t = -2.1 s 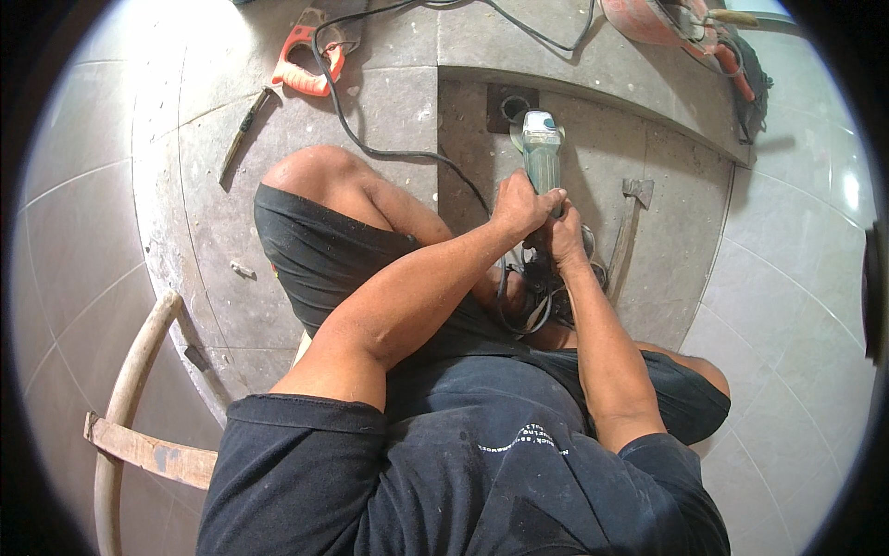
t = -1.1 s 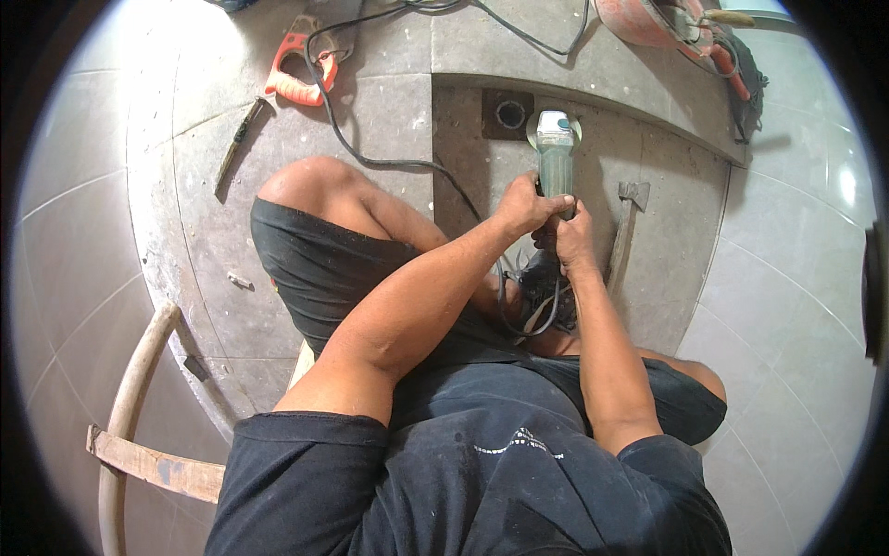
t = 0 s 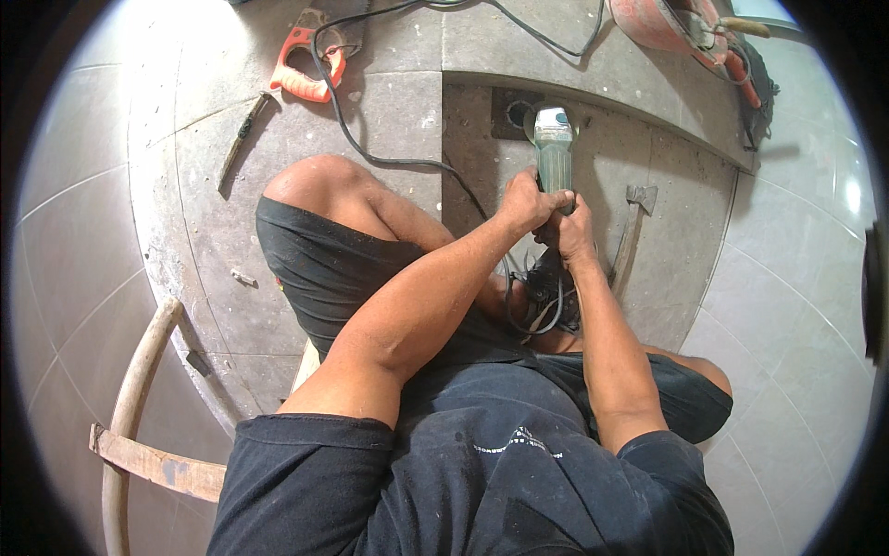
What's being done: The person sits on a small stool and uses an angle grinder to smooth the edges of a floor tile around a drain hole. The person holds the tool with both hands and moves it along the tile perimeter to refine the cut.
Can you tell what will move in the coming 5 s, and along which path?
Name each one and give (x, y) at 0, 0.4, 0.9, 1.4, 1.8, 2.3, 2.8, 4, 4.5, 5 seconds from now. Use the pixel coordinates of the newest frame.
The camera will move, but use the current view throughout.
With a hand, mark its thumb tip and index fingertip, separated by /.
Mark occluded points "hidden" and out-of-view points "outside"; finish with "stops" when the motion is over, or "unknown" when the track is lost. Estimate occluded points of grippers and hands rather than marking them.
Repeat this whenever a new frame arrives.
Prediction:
green corded angle grinder: (554, 160) (551, 157) (568, 164) (550, 166) (548, 166) (544, 166) (540, 165) (538, 157) (536, 156) (543, 152)
left hand: (568, 197)/(543, 182) (567, 191)/(539, 179) (576, 204)/(546, 185) (567, 206)/(537, 192) (564, 203)/(533, 193) (561, 204)/(528, 193) (559, 202)/(528, 194) (556, 195)/(523, 188) (555, 195)/(522, 189) (561, 191)/(528, 184)
right hand: (541, 203)/(553, 201) (540, 196)/(549, 196) (549, 208)/(560, 205) (542, 211)/(553, 212) (540, 206)/(548, 209) (539, 202)/(544, 206) (536, 202)/(542, 207) (539, 190)/(536, 200) stops

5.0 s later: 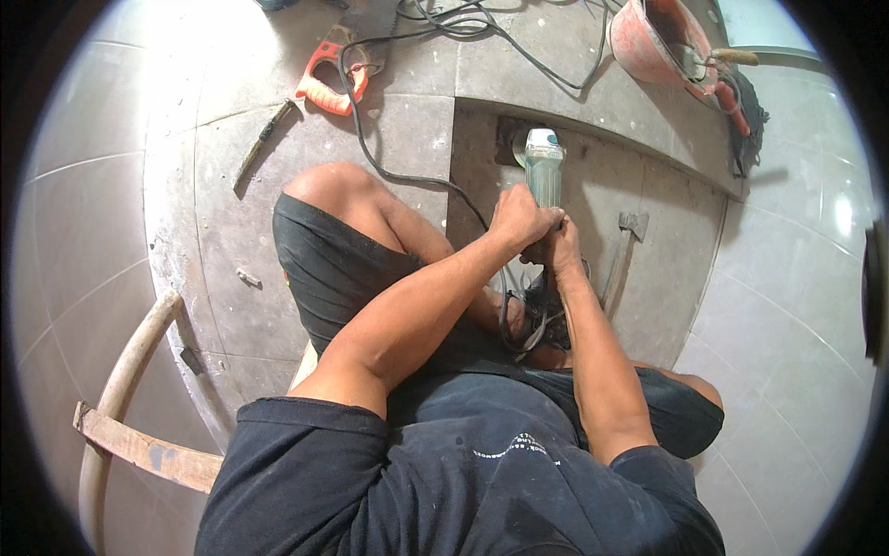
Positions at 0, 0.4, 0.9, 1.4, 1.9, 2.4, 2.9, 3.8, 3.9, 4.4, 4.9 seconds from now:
green corded angle grinder: (543, 178) (541, 181) (538, 180) (538, 178) (619, 234) (694, 286) (688, 283) (681, 280) (683, 280) (658, 277) (516, 191)
left hand: (558, 215)/(528, 208) (556, 218)/(525, 211) (553, 214)/(524, 211) (553, 209)/(521, 204) (564, 218)/(557, 214) (497, 142)/(511, 135) (487, 138)/(500, 128) (497, 140)/(501, 132) (496, 139)/(500, 132) (485, 194)/(464, 188) (536, 207)/(508, 206)
right hand: (539, 209)/(534, 221) (541, 211)/(535, 221) (535, 208)/(531, 217) (536, 206)/(532, 214) (597, 256)/(599, 255) (674, 311)/(665, 304) (671, 311)/(662, 302) (665, 306)/(657, 297) (665, 306)/(657, 297) (638, 300)/(632, 292) (494, 250)/(505, 226)

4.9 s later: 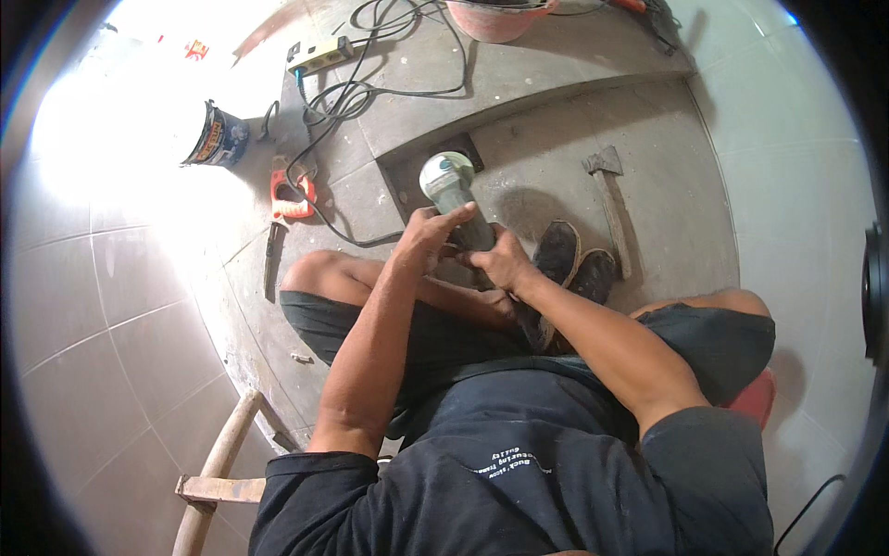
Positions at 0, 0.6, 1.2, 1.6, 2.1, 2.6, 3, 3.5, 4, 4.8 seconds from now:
left hand: (473, 205)/(465, 216) (466, 203)/(450, 210) stops
right hand: (463, 257)/(473, 234) (444, 238)/(454, 232) (447, 231)/(450, 228) (447, 230)/(452, 227) (447, 234)/(452, 227) (446, 233)/(451, 227) (447, 234)/(454, 225) stops

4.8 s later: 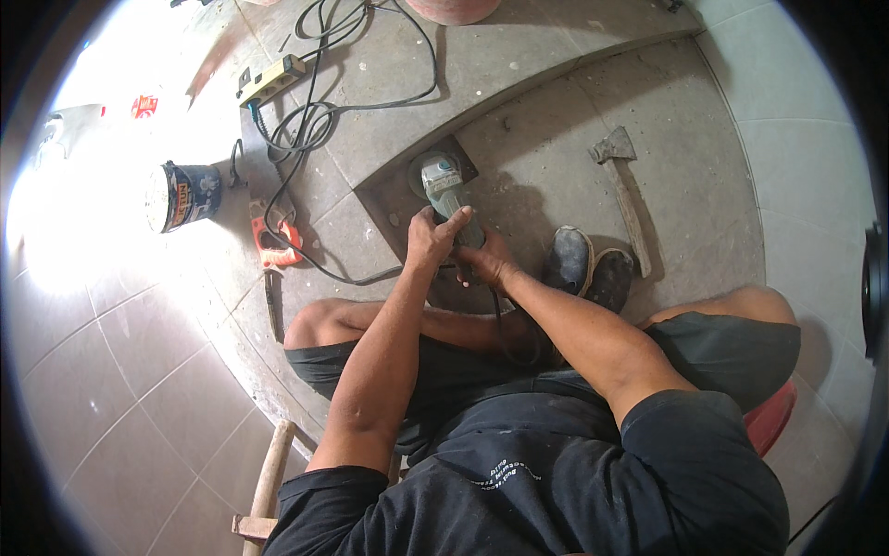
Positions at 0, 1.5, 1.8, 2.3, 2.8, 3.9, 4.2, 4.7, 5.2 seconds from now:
green corded angle grinder: (449, 200) (452, 198) (458, 200) (502, 193) (501, 183) (488, 187) stops
left hand: (466, 210)/(450, 216) (471, 208)/(454, 215) (477, 213)/(456, 219) (523, 212)/(509, 214) (528, 210)/(505, 209) (513, 208)/(492, 217) stops
right hand: (450, 252)/(459, 235) (456, 248)/(465, 233) (460, 253)/(467, 241) (507, 250)/(517, 232) (506, 230)/(522, 221) (488, 233)/(507, 220) stops

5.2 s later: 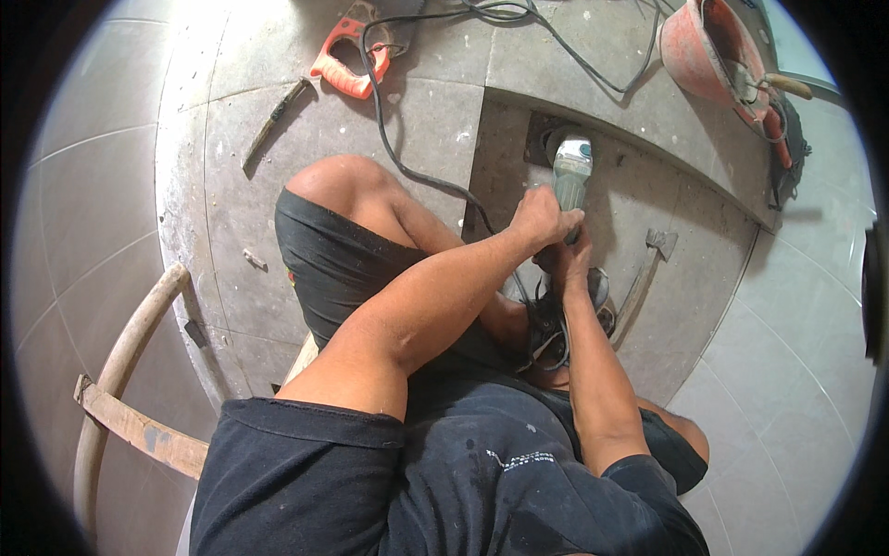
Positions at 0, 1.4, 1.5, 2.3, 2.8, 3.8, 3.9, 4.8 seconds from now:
green corded angle grinder: (569, 186) (566, 184) (566, 184) (565, 183) (566, 181) (611, 240) (583, 222) (514, 166)
left hand: (576, 216)/(546, 208) (573, 211)/(543, 206) (573, 211)/(543, 205) (575, 212)/(542, 206) (575, 209)/(544, 206) (577, 204)/(557, 225) (582, 194)/(553, 212) (527, 189)/(502, 176)
right hand: (546, 221)/(553, 223) (543, 216)/(550, 218) (544, 216)/(550, 218) (545, 218)/(548, 220) (546, 214)/(550, 217) (589, 257)/(584, 258) (567, 246)/(562, 243) (489, 221)/(508, 199)

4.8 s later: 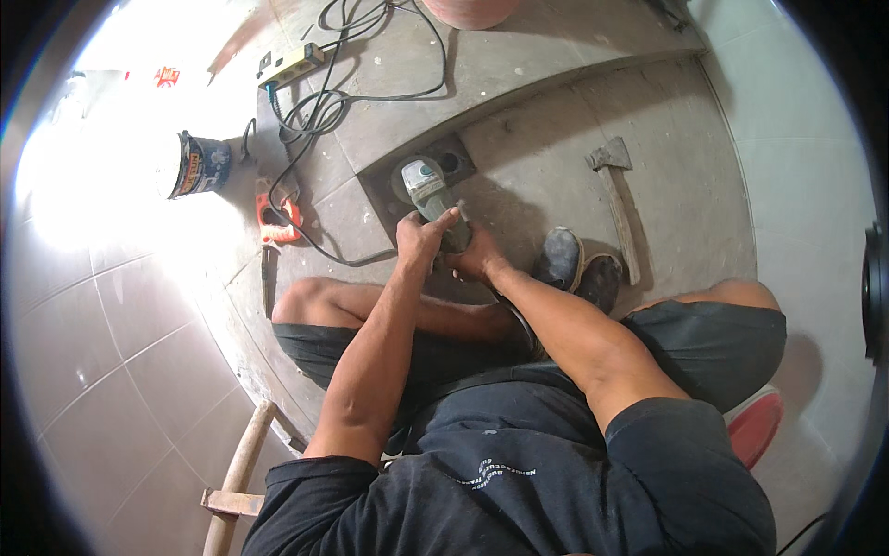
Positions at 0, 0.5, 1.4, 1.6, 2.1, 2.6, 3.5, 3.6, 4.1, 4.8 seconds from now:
green corded angle grinder: (435, 203) (433, 203) (433, 200) (433, 201) (436, 199) (437, 198) (487, 196) (522, 198) (588, 182) (509, 188)
left hand: (453, 212)/(438, 216) (451, 213)/(436, 216) (453, 212)/(438, 215) (453, 212)/(436, 214) (456, 210)/(441, 213) (456, 209)/(442, 213) (504, 214)/(487, 205) (524, 214)/(519, 218) (489, 223)/(475, 186) (531, 211)/(531, 226)
right hand: (442, 257)/(455, 228) (439, 259)/(452, 230) (437, 258)/(448, 231) (437, 262)/(444, 238) (439, 255)/(453, 230) (438, 257)/(456, 231) (482, 257)/(489, 239) (520, 245)/(516, 235) (592, 204)/(582, 208) (522, 233)/(529, 224)

